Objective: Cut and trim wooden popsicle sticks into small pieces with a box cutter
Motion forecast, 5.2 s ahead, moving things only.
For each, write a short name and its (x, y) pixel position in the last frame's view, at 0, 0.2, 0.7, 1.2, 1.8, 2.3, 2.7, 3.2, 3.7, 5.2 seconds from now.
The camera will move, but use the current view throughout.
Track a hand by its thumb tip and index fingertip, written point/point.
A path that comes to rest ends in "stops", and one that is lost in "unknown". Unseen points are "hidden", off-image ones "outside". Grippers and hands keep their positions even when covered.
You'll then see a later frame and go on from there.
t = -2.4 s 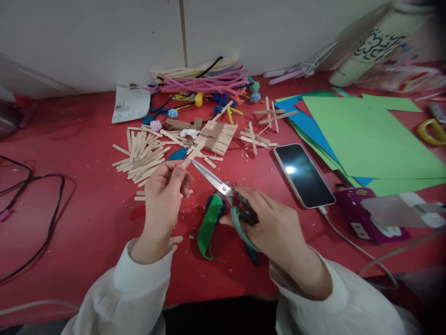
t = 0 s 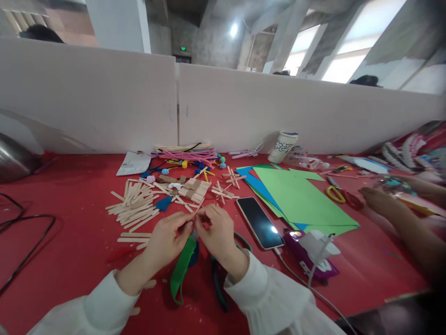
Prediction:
wooden popsicle stick: (195, 213) (197, 211) (188, 208) (194, 212) (195, 211) (192, 212) (194, 213) (196, 214) (194, 212) (197, 215)
left hand: (191, 221)/(200, 219) (191, 223)/(198, 220) (184, 216)/(186, 215) (186, 224)/(190, 221) (190, 223)/(192, 222) (188, 223)/(190, 222) (187, 225)/(191, 228) (189, 228)/(193, 230) (191, 222)/(191, 223) (189, 226)/(192, 232)
right hand: (199, 215)/(197, 220) (198, 217)/(198, 224) (197, 216)/(198, 228) (192, 218)/(192, 225) (197, 218)/(196, 226) (194, 219)/(192, 221) (195, 221)/(192, 226) (198, 223)/(197, 230) (196, 222)/(199, 232) (194, 223)/(195, 227)

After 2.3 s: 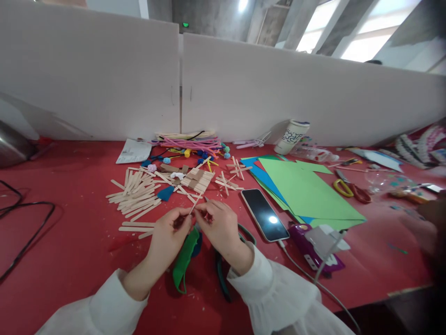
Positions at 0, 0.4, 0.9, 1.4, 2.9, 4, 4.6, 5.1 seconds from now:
left hand: (191, 216)/(193, 214) (190, 217)/(194, 220) (192, 220)/(196, 223) (194, 215)/(194, 215) (192, 218)/(194, 224) (190, 218)/(194, 225) (197, 220)/(197, 224) (194, 215)/(190, 217)
right hand: (197, 210)/(195, 213) (198, 213)/(195, 218) (201, 216)/(200, 222) (200, 214)/(202, 225) (197, 215)/(198, 220) (194, 214)/(199, 219) (200, 216)/(203, 219) (197, 206)/(201, 215)

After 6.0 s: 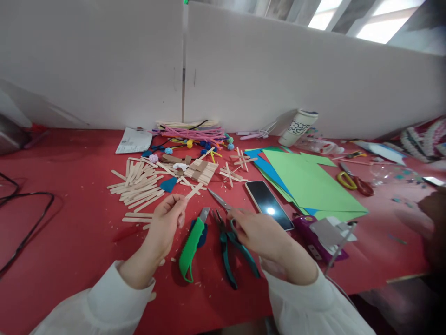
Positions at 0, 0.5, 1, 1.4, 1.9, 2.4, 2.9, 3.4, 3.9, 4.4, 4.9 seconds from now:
green-handled scissors: (233, 218) (236, 212) (226, 251) (219, 257) (219, 257) (221, 263) (218, 265) (213, 261) (219, 259) (221, 265) (215, 270)
wooden popsicle stick: (193, 193) (190, 194) (188, 191) (192, 194) (194, 197) (195, 201) (195, 202) (194, 198) (195, 200) stops
left hand: (188, 199)/(181, 207) (183, 198)/(183, 202) (180, 197)/(180, 203) (181, 199)/(182, 205) (183, 200)/(185, 208) (185, 205)/(188, 213) (184, 205)/(187, 215) (183, 200)/(183, 209) (184, 201)/(186, 210) stops
right hand: (240, 230)/(230, 221) (243, 226)/(240, 208) (266, 295)/(229, 250) (231, 280)/(212, 258) (230, 275)/(214, 256) (221, 275)/(216, 255) (214, 277)/(210, 258) (209, 270)/(208, 252) (216, 268)/(212, 254) (216, 273)/(215, 260) (204, 286)/(207, 264)

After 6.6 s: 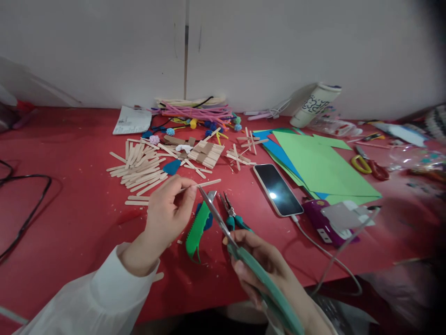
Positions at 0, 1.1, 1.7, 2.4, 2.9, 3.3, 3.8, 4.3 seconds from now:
green-handled scissors: (238, 249) (232, 257) (231, 245) (232, 237) (233, 238) (230, 241) (231, 239) (220, 243)
left hand: (192, 187)/(195, 194) (194, 189)/(195, 197) (193, 184)/(198, 185) (187, 180)/(191, 182) (189, 185)/(195, 187) stops
right hand: (233, 259)/(228, 241) (218, 262)/(220, 249) (227, 252)/(222, 241) (225, 242)/(221, 236) (225, 244)/(224, 235) (219, 251)/(220, 240) (223, 246)/(221, 239) (210, 250)/(216, 232)

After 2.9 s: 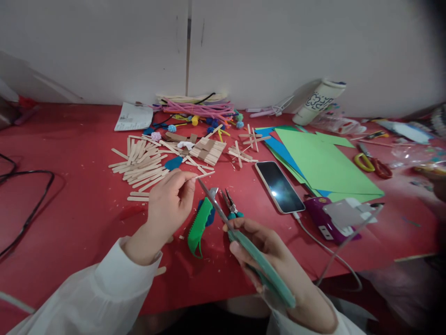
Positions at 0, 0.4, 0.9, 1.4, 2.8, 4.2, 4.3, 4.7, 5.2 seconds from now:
green-handled scissors: (235, 234) (231, 237) (234, 236) (222, 239) hidden hidden hidden hidden hidden
left hand: (191, 180)/(196, 182) (191, 181)/(195, 186) (191, 181)/(196, 185) (191, 179)/(194, 182) (193, 180)/(196, 186) (197, 186)/(197, 190) (197, 187)/(198, 190) (199, 189)/(200, 193) (193, 187)/(192, 192)
right hand: (227, 239)/(225, 230) (221, 245)/(222, 235) (225, 240)/(223, 234) (211, 244)/(218, 228) (210, 178)/(208, 175) (207, 181)/(203, 185) (208, 180)/(203, 185) (208, 182)/(205, 188) (205, 184)/(200, 185)

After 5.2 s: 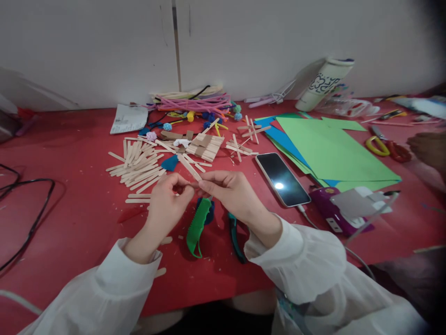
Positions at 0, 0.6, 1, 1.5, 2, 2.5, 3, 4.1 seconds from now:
wooden popsicle stick: (190, 168) (200, 160) (197, 166) (200, 160) (190, 173) (187, 176) (185, 174) (201, 170)
left hand: (187, 187)/(187, 192) (194, 186)/(196, 186) (191, 188)/(191, 195) (183, 180)/(182, 193) (190, 180)/(190, 183) (187, 183)/(189, 190) (183, 184)/(185, 191) (203, 192)/(201, 198)
right hand: (198, 183)/(194, 184) (205, 175)/(205, 177) (201, 179)/(200, 181) (204, 176)/(204, 178) (200, 187)/(192, 181) (199, 194)/(189, 193) (198, 189)/(187, 184) (207, 188)/(211, 188)

